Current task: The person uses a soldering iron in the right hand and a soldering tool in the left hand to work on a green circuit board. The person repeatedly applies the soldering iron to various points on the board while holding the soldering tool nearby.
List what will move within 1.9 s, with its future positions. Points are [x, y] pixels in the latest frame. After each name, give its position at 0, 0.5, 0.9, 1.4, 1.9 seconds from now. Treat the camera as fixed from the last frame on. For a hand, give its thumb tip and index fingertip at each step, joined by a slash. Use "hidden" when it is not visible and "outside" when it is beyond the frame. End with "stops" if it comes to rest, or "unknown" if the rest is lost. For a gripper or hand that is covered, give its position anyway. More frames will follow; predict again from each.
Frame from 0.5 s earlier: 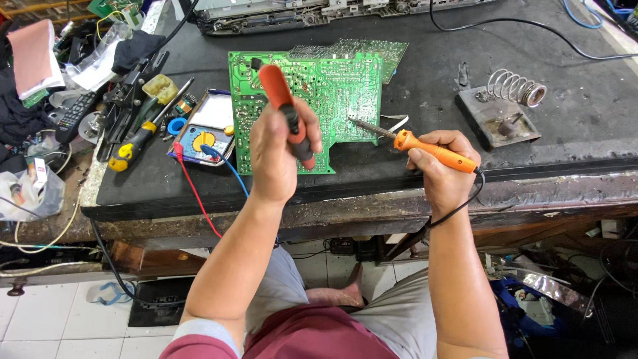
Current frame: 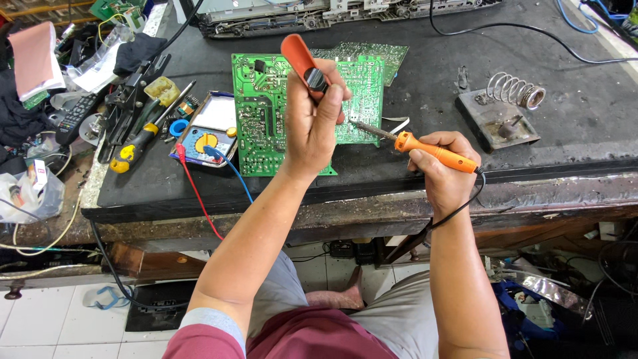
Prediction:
red and black desoldering pump: [314, 79] [325, 77] [324, 75] [343, 91] [303, 200]
left hand: [334, 90]/[334, 74] [345, 88]/[344, 68] [343, 87]/[342, 69] [360, 100]/[367, 95] [295, 205]/[322, 222]
right hand: [414, 152]/[426, 143] [415, 149]/[426, 143] [414, 150]/[424, 143] [427, 152]/[437, 149] [424, 150]/[436, 144]

